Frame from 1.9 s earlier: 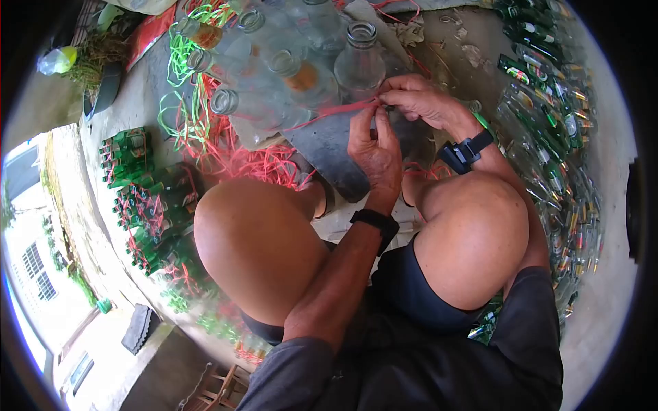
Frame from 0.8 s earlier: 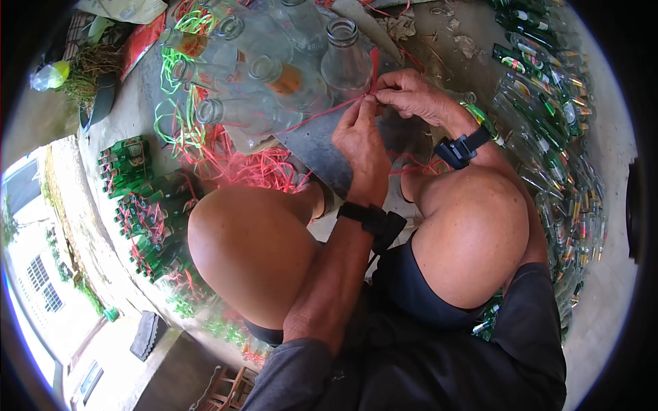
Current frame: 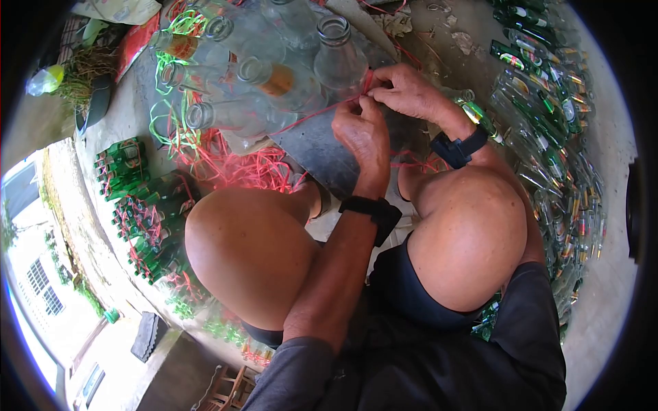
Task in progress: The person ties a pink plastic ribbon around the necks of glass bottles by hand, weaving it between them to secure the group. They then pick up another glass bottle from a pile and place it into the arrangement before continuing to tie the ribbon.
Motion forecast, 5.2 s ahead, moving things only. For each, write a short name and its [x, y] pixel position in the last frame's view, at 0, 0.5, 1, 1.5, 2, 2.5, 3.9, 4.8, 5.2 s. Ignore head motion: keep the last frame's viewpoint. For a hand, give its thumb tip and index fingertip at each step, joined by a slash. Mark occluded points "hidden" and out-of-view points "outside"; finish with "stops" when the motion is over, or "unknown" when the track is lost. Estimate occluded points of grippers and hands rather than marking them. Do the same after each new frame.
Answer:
pink plastic ribbon: [364, 90] [363, 90] [362, 89] [357, 95] [355, 100] [354, 98] [349, 129] [301, 165] [301, 165]
bundle of clear glass bottles: [262, 65] [262, 65] [262, 65] [262, 65] [262, 65] [262, 65] [262, 65] [245, 69] [249, 69]
left hand: [364, 96]/[364, 98] [368, 94]/[370, 94] [366, 91]/[370, 94] [366, 95]/[365, 97] [361, 100]/[351, 105] [356, 102]/[354, 112] [344, 162]/[345, 139] [188, 3]/outside [208, 5]/outside
right hand: [373, 94]/[369, 93] [378, 96]/[370, 97] [373, 91]/[365, 97] [369, 93]/[366, 102] [366, 81]/[369, 94] [371, 85]/[371, 95] outside [260, 80]/[256, 47] [254, 89]/[271, 61]

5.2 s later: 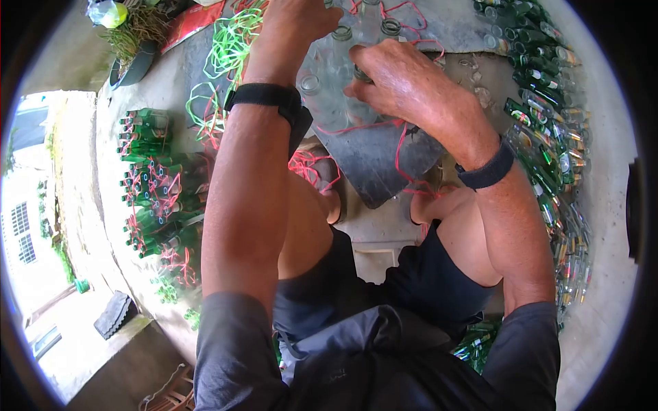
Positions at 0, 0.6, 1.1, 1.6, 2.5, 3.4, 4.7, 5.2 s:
right hand: [355, 83]/[373, 69] [362, 94]/[375, 79] [368, 97]/[379, 80] [370, 98]/[377, 88] [372, 106]/[382, 92] [350, 40]/[358, 25] [347, 53]/[361, 41] [348, 53]/[355, 37]

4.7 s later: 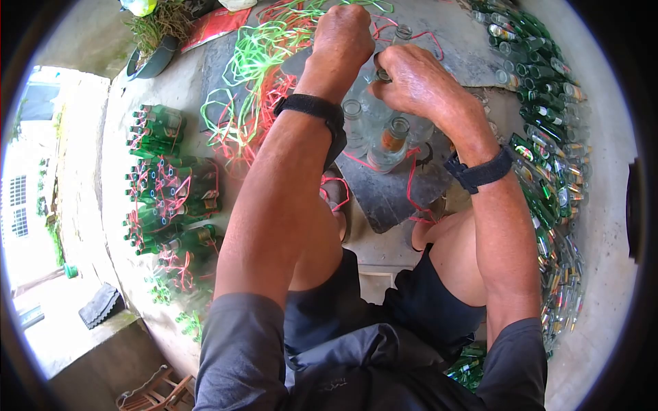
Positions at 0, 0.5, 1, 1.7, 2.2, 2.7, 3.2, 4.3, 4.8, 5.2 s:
clear glass bottle: hidden hidden hidden hidden hidden hidden hidden [469, 176] [463, 171] [504, 146]
left hand: [362, 38]/[364, 18] [360, 37]/[362, 19] [361, 36]/[362, 27] [359, 35]/[365, 22] [360, 33]/[364, 23] [356, 33]/[356, 32] [363, 36]/[366, 16] [356, 2]/outside [348, 1]/outside [334, 7]/outside
right hand: [378, 84]/[392, 74] [379, 84]/[386, 69] [389, 89]/[387, 79] [384, 93]/[393, 80] [384, 97]/[397, 85] [385, 96]/[394, 82] [384, 97]/[392, 77] [500, 143]/[506, 141] [476, 170]/[484, 169] [528, 138]/[536, 145]

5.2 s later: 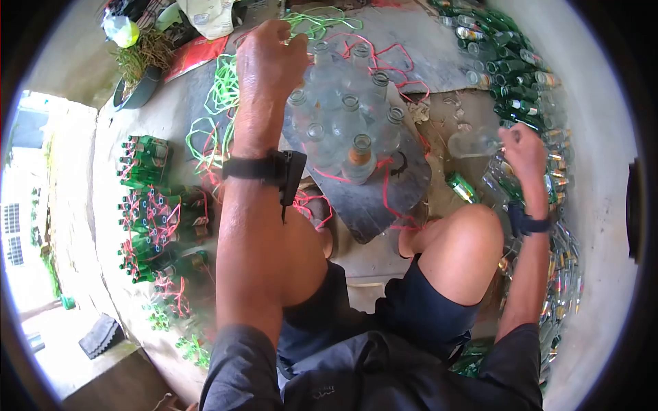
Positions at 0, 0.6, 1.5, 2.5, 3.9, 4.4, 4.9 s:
clear glass bottle: [473, 144] [362, 23] [307, 59] [324, 87] hidden hidden hidden
left hand: [296, 35]/[280, 25] [287, 45]/[274, 36] [298, 64]/[291, 47] [292, 67]/[294, 52] unknown
right hand: [498, 132]/[507, 137] outside [330, 18]/[361, 18] [322, 66]/[337, 57] unknown

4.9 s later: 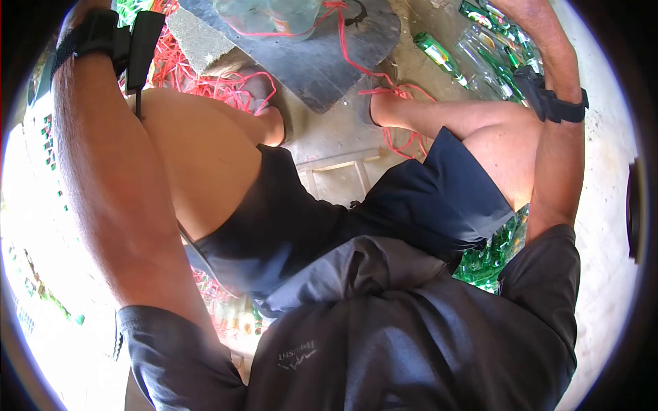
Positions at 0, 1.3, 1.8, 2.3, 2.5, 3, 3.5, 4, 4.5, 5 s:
pink plastic ribbon: [337, 8] [337, 8] [337, 8] [337, 8] [340, 10] outside outside outside outside outside

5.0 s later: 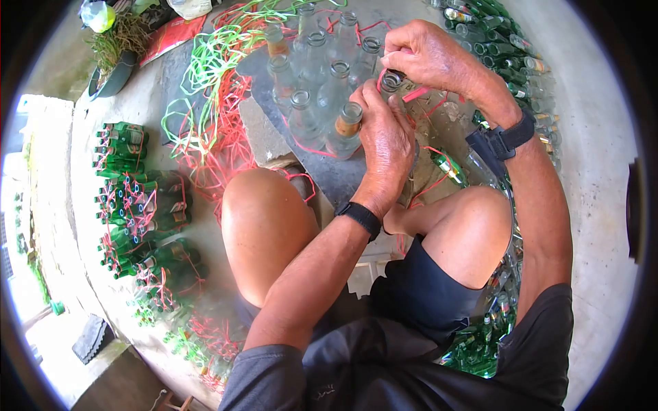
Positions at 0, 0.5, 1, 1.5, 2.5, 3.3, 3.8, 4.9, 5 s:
pink plastic ribbon: [409, 97] [413, 105] [419, 129] [417, 143] [418, 164] [414, 119] [413, 107] [365, 99] [352, 88]
left hand: [393, 100]/[375, 81] [391, 99]/[374, 80] [392, 98]/[372, 80] [395, 106]/[369, 81] [398, 139]/[404, 111] [402, 132]/[395, 127] [391, 131]/[395, 130] [343, 130]/[362, 129] [339, 129]/[360, 128]
right hand: [386, 61]/[401, 63] [396, 69]/[415, 74] [410, 92]/[414, 95] [408, 111]/[406, 105] [415, 132]/[416, 128] [457, 132]/[453, 135] [506, 126]/[500, 126] [463, 23]/[478, 39] [443, 12]/[457, 27]

